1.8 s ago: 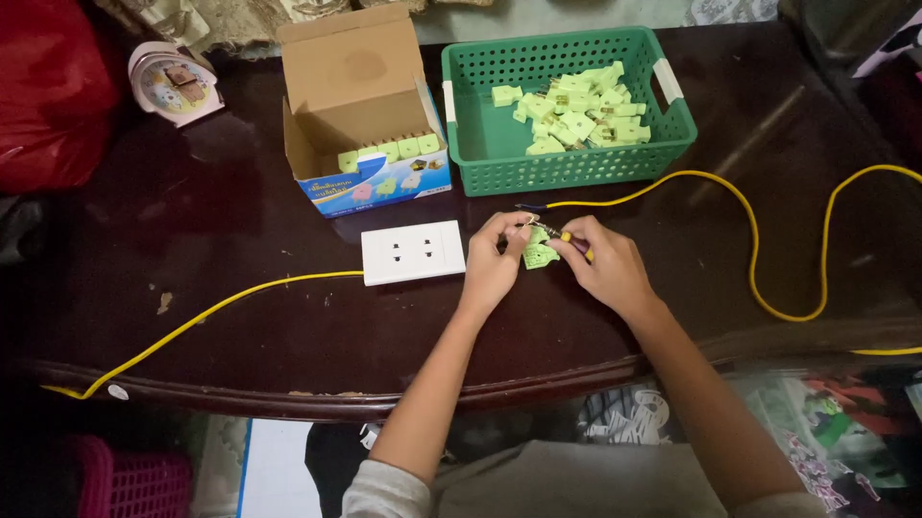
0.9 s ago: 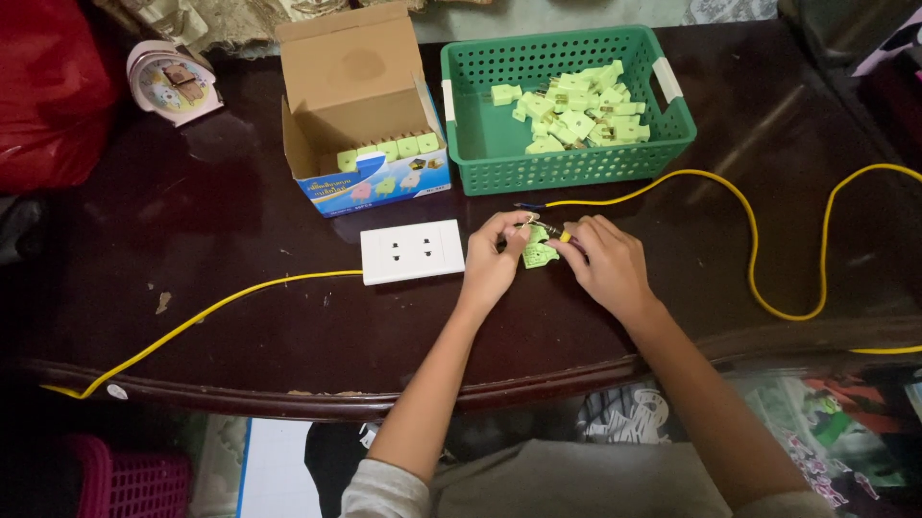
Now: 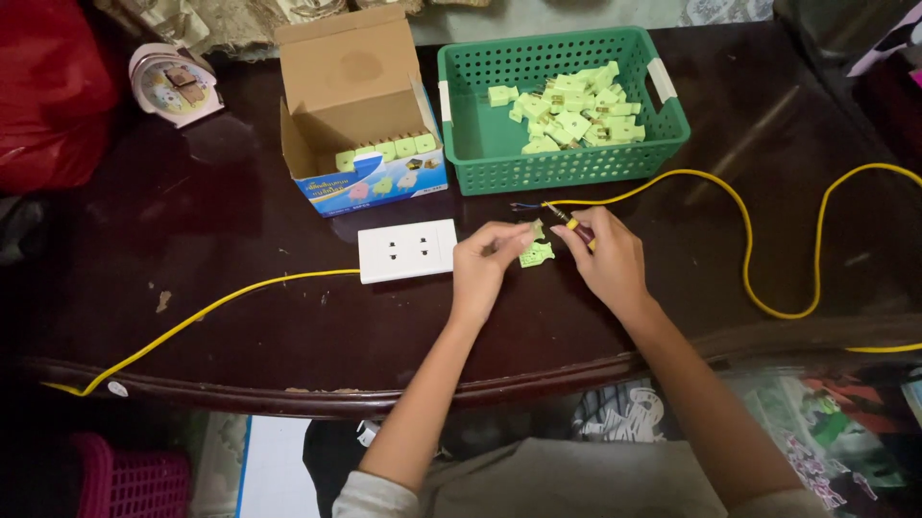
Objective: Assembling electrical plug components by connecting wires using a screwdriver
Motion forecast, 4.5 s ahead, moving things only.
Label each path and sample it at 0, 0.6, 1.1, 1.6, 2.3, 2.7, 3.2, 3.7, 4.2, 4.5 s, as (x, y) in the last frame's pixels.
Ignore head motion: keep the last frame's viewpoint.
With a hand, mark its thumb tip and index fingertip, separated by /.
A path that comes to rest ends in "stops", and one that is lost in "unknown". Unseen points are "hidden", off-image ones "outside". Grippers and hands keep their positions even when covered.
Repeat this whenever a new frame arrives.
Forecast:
metal plug prong: (534, 226) (525, 257) (527, 261) stops
metal plug prong: hidden hidden hidden hidden (511, 226) (524, 212) stops
left hand: (535, 237)/(534, 225) (516, 259)/(527, 256) (516, 263)/(526, 265) (502, 258)/(517, 253) (490, 243)/(498, 237) (521, 228)/(527, 210) stops
right hand: (557, 231)/(579, 221) (559, 232)/(578, 221) (557, 232)/(577, 222) (556, 234)/(576, 221) (558, 233)/(571, 224) (551, 243)/(569, 228) (549, 243)/(562, 228) stops

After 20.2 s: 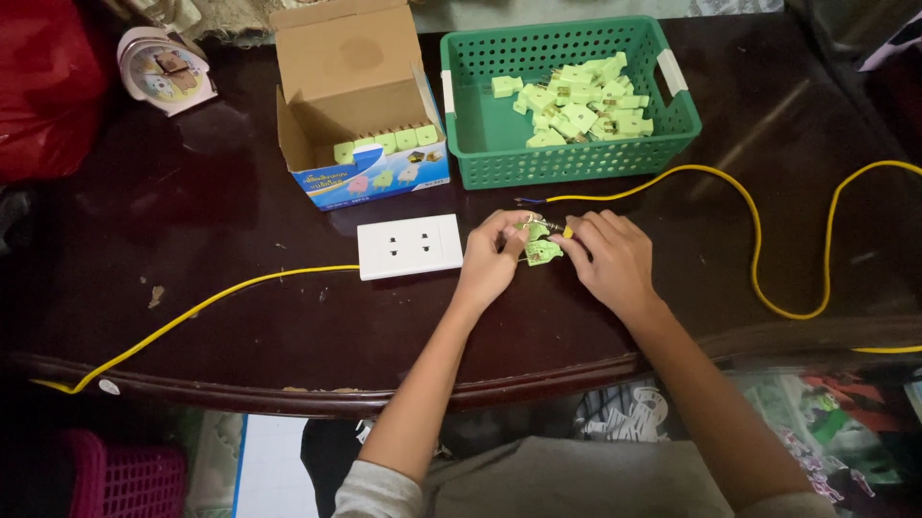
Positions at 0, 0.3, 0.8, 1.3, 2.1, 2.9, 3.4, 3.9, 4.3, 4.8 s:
yellow and maroon screwdriver: (569, 232) (571, 228) (595, 217) (606, 219) (611, 215) (594, 219) (614, 236) stops
green plug cover half: (536, 230) (536, 230) (536, 230) (536, 230) (536, 230) (536, 230) (531, 230) (547, 246) (543, 249) (535, 251)
metal plug prong: (529, 219) (529, 214) (534, 211) (524, 248) (528, 249) hidden hidden hidden (517, 248) (516, 247)
left hand: (526, 231)/(534, 216) (527, 228)/(534, 213) (530, 224)/(531, 213) (521, 249)/(525, 245) (507, 258)/(528, 254) (546, 264)/(531, 248) (540, 266)/(524, 251) (540, 265)/(523, 249) (540, 275)/(519, 239) (544, 269)/(521, 232)
right hand: (552, 234)/(567, 225) (555, 234)/(570, 225) (572, 219)/(592, 208) (571, 218)/(590, 211) (569, 220)/(588, 212) (563, 227)/(572, 213) (530, 232)/(533, 220) (543, 264)/(549, 248) (544, 263)/(545, 251) (536, 268)/(546, 262)

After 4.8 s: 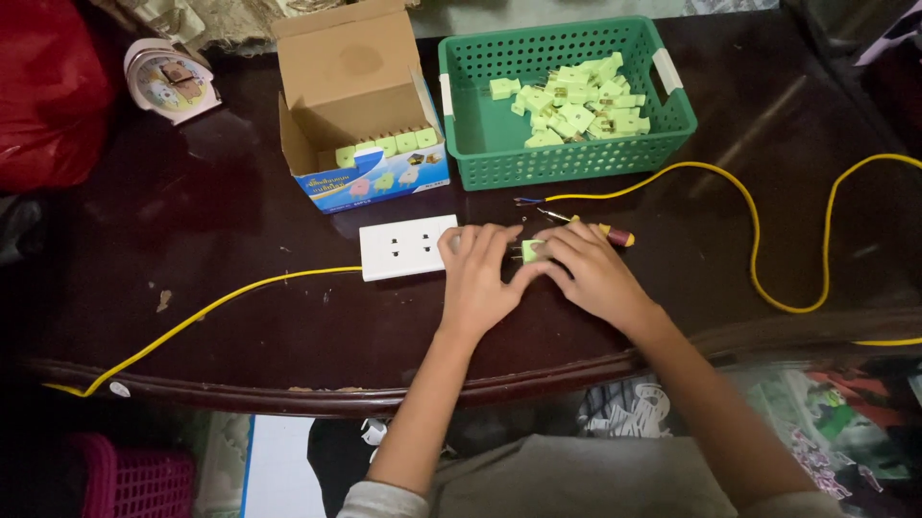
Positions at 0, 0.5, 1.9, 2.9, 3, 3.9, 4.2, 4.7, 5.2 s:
yellow and maroon screwdriver: (598, 230) (598, 230) (598, 230) (574, 222) (587, 225) (615, 234) stops
green plug base half: (534, 253) (564, 228) (548, 226) (514, 204) (515, 204) (516, 203) (521, 207) (529, 211) (536, 213)
green plug cover half: (533, 249) (568, 225) (549, 223) (517, 201) (516, 201) (519, 202) (524, 204) (531, 208) (536, 210)
metal plug prong: (517, 259) (554, 211) (541, 201) (511, 184) (512, 183) (513, 183) (518, 185) (527, 188) (533, 188)
metal plug prong: (516, 246) (560, 210) (553, 200) (517, 184) (518, 183) (520, 183) (525, 185) (535, 188) (543, 188)
left hand: (544, 267)/(520, 231) (528, 222)/(519, 216) (530, 223)/(532, 201) (520, 210)/(515, 207) (522, 211)/(517, 207) (520, 209)/(516, 204) (522, 209)/(521, 204) (529, 213)/(530, 209) (531, 210)/(541, 210)
right hand: (536, 267)/(546, 261) (573, 236)/(574, 226) (563, 215)/(556, 227) (551, 221)/(561, 216) (543, 220)/(561, 212) (537, 203)/(545, 205) (543, 206)/(544, 209) (541, 211)/(542, 212) (541, 206)/(546, 202)

